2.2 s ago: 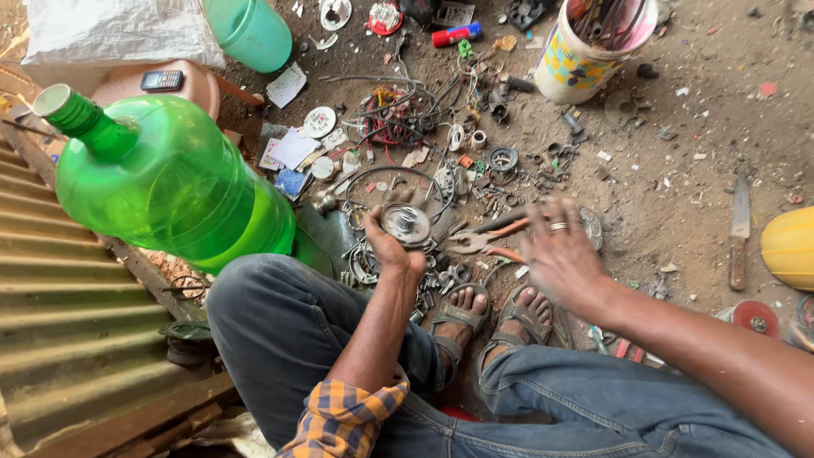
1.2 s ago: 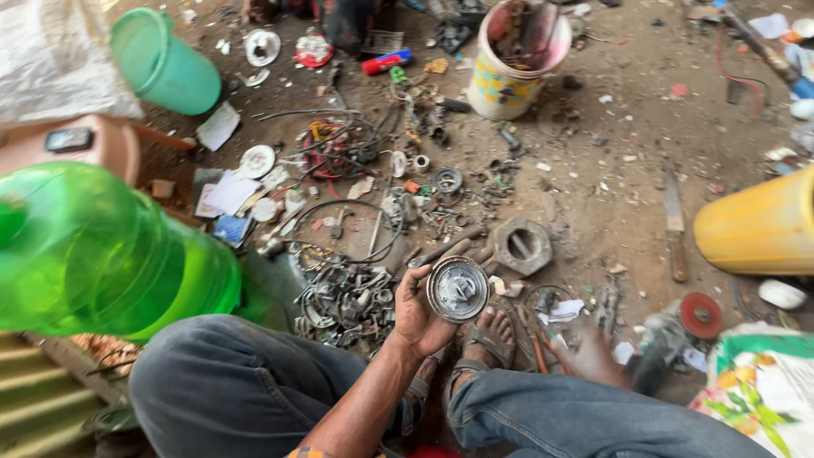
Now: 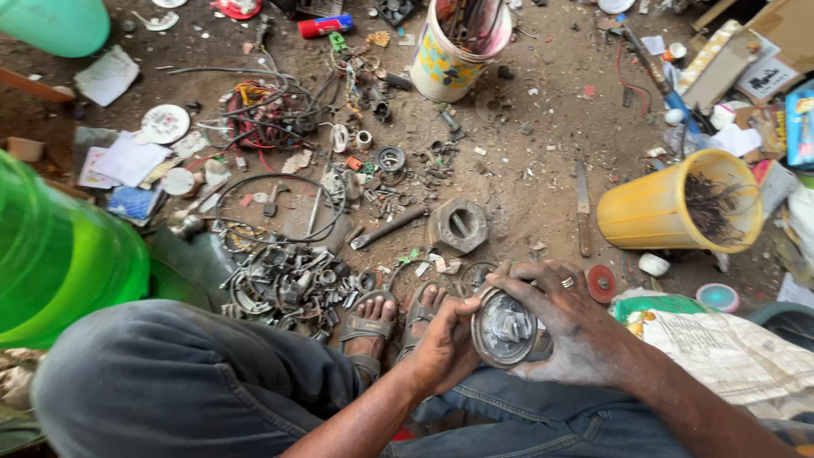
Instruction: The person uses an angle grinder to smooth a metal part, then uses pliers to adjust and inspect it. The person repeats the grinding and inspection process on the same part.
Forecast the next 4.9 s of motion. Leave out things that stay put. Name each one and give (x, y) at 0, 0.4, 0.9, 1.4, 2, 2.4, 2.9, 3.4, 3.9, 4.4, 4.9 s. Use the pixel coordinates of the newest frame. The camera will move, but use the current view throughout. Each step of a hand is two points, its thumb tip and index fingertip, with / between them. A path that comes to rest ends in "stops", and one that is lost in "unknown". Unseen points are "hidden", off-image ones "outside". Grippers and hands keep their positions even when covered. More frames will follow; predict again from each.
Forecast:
round shiny metal part: (505, 327) (508, 316) (509, 317) (510, 309) (513, 294) (500, 288) (460, 256) (459, 239) stops
angle grinder with red disc: (590, 302) (590, 302) (590, 302) (590, 302) (590, 302) (590, 302) (590, 302) (596, 285) (668, 239) (644, 239) (622, 243)
left hand: (470, 299)/(508, 281) (468, 308)/(497, 311) (466, 307)/(482, 323) (463, 304)/(484, 319) (492, 317)/(474, 287) (482, 308)/(468, 284) (451, 260)/(441, 248) (448, 236)/(439, 225) (504, 352)/(514, 313) (520, 362)/(522, 313) (442, 260)/(461, 228)
right hand: (520, 374)/(495, 277) (515, 365)/(502, 268) (515, 373)/(502, 265) (520, 364)/(508, 265) (549, 290)/(523, 276) (517, 294)/(508, 260) (571, 296)/(575, 295) (548, 333)/(564, 335) (574, 337)/(576, 319) (553, 301)/(545, 296) (546, 332)/(561, 323)

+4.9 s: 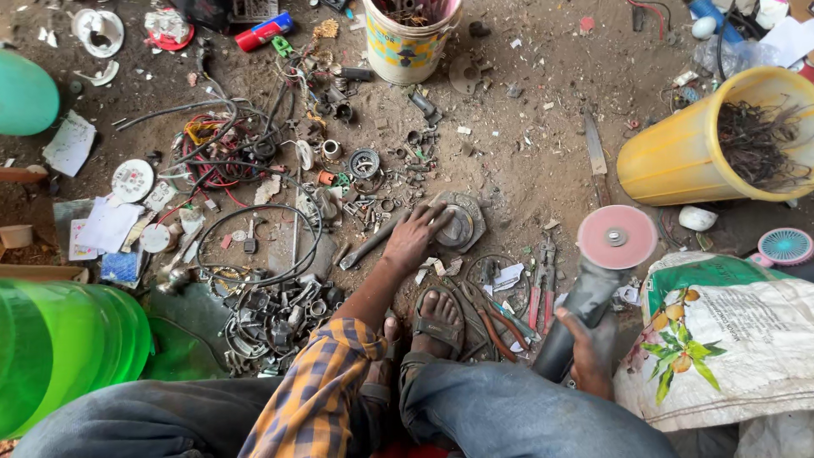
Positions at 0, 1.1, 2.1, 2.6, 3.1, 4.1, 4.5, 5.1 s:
angle grinder with red disc: (588, 296) (514, 284) (498, 280) (495, 282) stops
left hand: (437, 247)/(450, 209) (447, 243)/(446, 197) (449, 239)/(440, 195) stops
right hand: (560, 309)/(578, 296) (500, 316)/(530, 279) (483, 313)/(517, 281) (477, 313)/(515, 287) (476, 316)/(513, 288) (474, 316)/(507, 295) (476, 322)/(512, 293) (475, 323)/(514, 294)

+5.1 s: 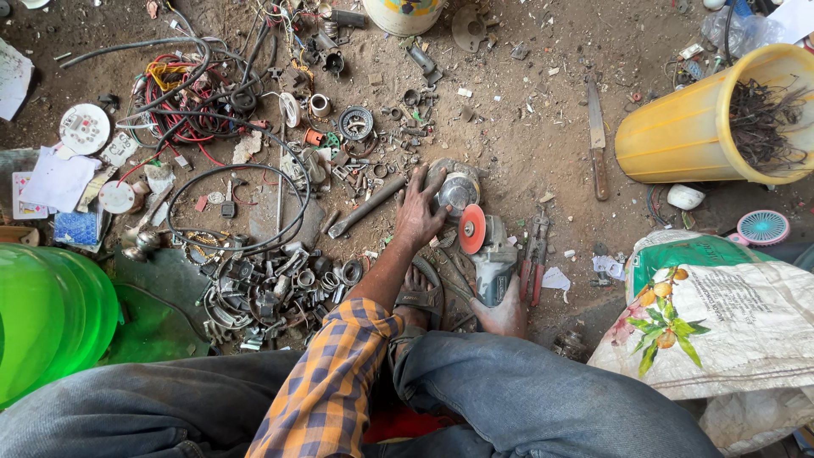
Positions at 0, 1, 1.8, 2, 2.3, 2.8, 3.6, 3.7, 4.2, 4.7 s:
orange-handled pliers: (491, 295) (491, 295) (491, 295) (491, 295) (491, 295) (468, 280) (421, 188) (421, 190) (429, 194) (418, 210)
angle grinder with red disc: (492, 266) (525, 245) (545, 258) (566, 268) (593, 303) (576, 285) (535, 193) (533, 189) (533, 217) (534, 269)
left hand: (449, 211)/(443, 169) (461, 213)/(435, 176) (426, 194)/(414, 171) (441, 232)/(435, 225) (499, 307)/(477, 299) (460, 294)/(461, 291) (409, 206)/(399, 213) (414, 201)/(401, 209) (418, 213)/(415, 201) (408, 230)/(404, 212)
right hand: (474, 302)/(514, 273) (507, 272)/(538, 245) (522, 282)/(547, 260) (538, 293)/(563, 276) (564, 319)/(591, 308) (552, 307)/(576, 292) (517, 208)/(530, 185) (515, 204)/(528, 181) (516, 236)/(536, 208) (515, 294)/(533, 274)

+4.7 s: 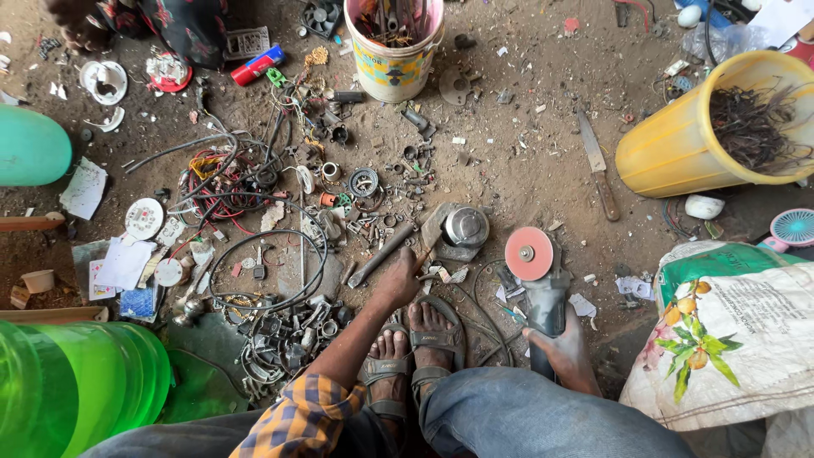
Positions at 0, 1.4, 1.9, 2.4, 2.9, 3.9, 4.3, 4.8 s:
round shiny metal part: (467, 226) (467, 226) (467, 226) (471, 230) (476, 241) (477, 244) (463, 239) (465, 242)
orange-handled pliers: (422, 256) (419, 239) (431, 234) (440, 256) (464, 281) (469, 285) (457, 280) (468, 284)
angle grinder with red disc: (543, 303) (542, 297) (544, 273) (541, 295) (542, 301) (526, 310) (542, 311) (534, 297)
left hand: (416, 275)/(411, 258) (413, 246)/(408, 237) (430, 249)/(428, 226) (448, 274)/(447, 276) (470, 274)/(474, 296) (469, 278)/(476, 297) (461, 274)/(471, 292) (467, 277)/(484, 299)
right hand: (526, 330)/(543, 307) (526, 322)/(548, 293) (526, 295)/(545, 270) (526, 320)/(548, 291) (525, 339)/(552, 304) (512, 348)/(538, 312) (526, 345)/(563, 302) (524, 335)/(549, 301)

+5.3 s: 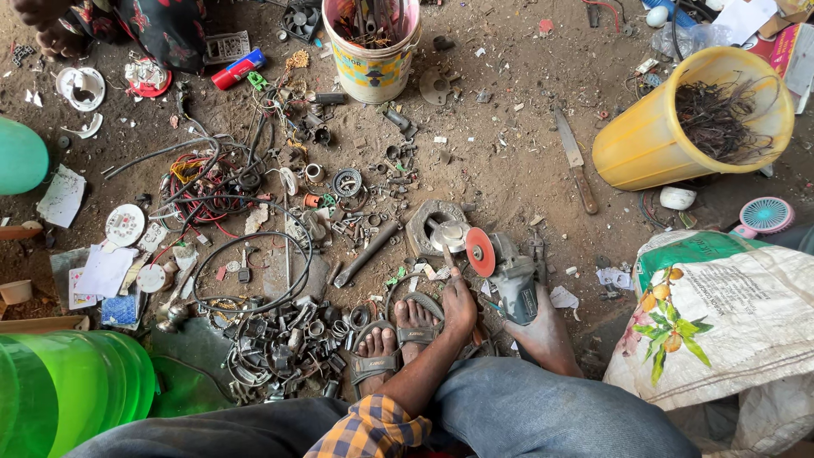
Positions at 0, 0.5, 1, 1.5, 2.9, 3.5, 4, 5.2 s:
orange-handled pliers: (454, 277) (452, 276) (450, 276) (448, 277) (446, 276) (446, 274) (426, 268) (391, 238)
angle grinder with red disc: (513, 285) (510, 285) (507, 285) (505, 284) (503, 286) (503, 286) (535, 288) (535, 280)
left hand: (455, 270)/(469, 291) (452, 270)/(469, 292) (449, 268)/(467, 293) (447, 268)/(463, 293) (445, 268)/(463, 292) (445, 267)/(463, 293) (442, 273)/(432, 288) (390, 246)/(398, 228)
right hand: (505, 320)/(528, 286) (502, 321)/(524, 288) (497, 322)/(520, 286) (495, 319)/(518, 286) (496, 321)/(519, 285) (496, 321)/(516, 287) (520, 318)/(541, 288) (523, 305)/(540, 270)

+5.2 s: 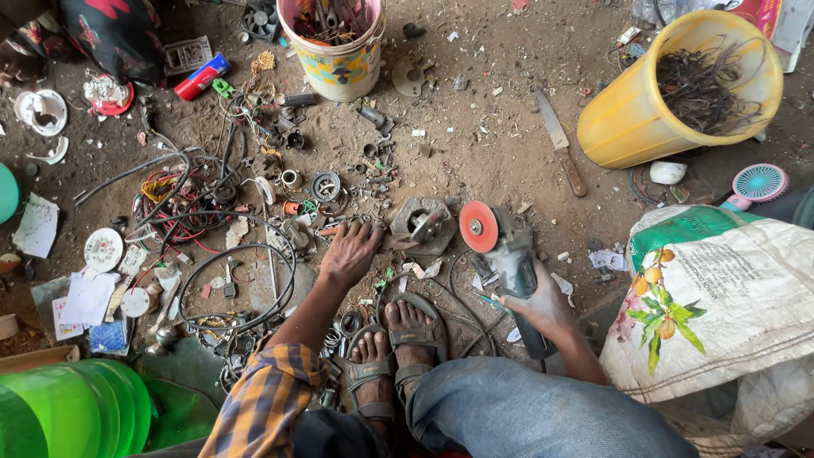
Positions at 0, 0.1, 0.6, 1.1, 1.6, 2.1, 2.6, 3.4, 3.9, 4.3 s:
angle grinder with red disc: (514, 274) (511, 268) (500, 242) (500, 238) (497, 238) (495, 239) (492, 241) (489, 241) (488, 239) (502, 250)
left hand: (366, 247)/(373, 228) (365, 247)/(374, 224) (366, 241)/(373, 221) (371, 235)/(376, 220) (373, 233)/(380, 214) (375, 234)/(375, 218) (377, 233)/(379, 216) (390, 256)/(379, 256) (382, 250)/(377, 247) (356, 239)/(349, 236)
right hand: (503, 300)/(519, 263) (501, 294)/(514, 260) (495, 268)/(508, 225) (495, 267)/(504, 232) (494, 268)/(502, 233) (492, 269)/(502, 232) (491, 270)/(499, 232) (484, 271)/(495, 236) (484, 272)/(495, 231) (499, 283)/(511, 247)

